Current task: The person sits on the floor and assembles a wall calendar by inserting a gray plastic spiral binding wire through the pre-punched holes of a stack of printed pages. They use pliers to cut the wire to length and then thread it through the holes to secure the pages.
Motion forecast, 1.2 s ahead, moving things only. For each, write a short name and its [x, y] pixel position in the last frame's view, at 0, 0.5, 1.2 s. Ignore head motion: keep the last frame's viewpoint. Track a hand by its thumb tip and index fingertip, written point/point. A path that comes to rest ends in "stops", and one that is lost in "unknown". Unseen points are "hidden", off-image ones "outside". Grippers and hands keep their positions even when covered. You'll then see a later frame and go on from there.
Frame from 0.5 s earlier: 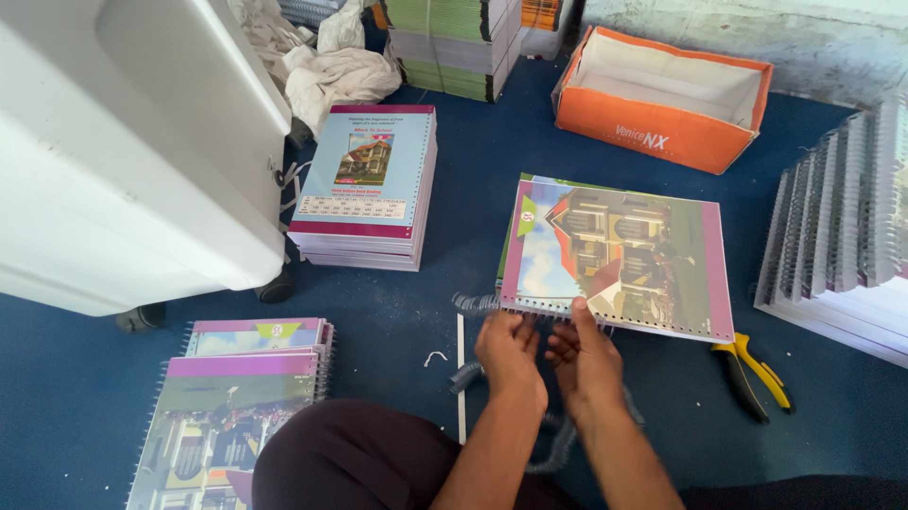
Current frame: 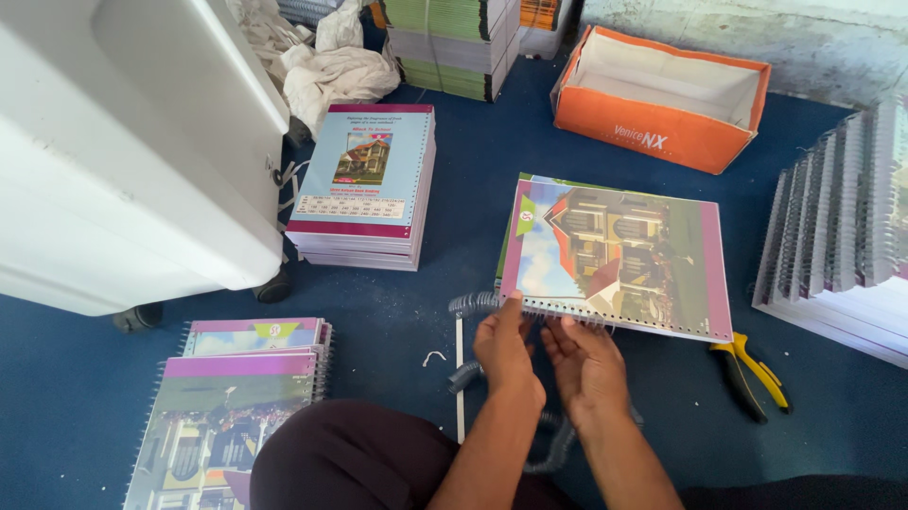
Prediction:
left hand: [514, 301]/[512, 312] [505, 330]/[497, 309] [520, 302]/[515, 310]
right hand: [569, 321]/[576, 305] [580, 306]/[568, 318] [613, 313]/[585, 314]

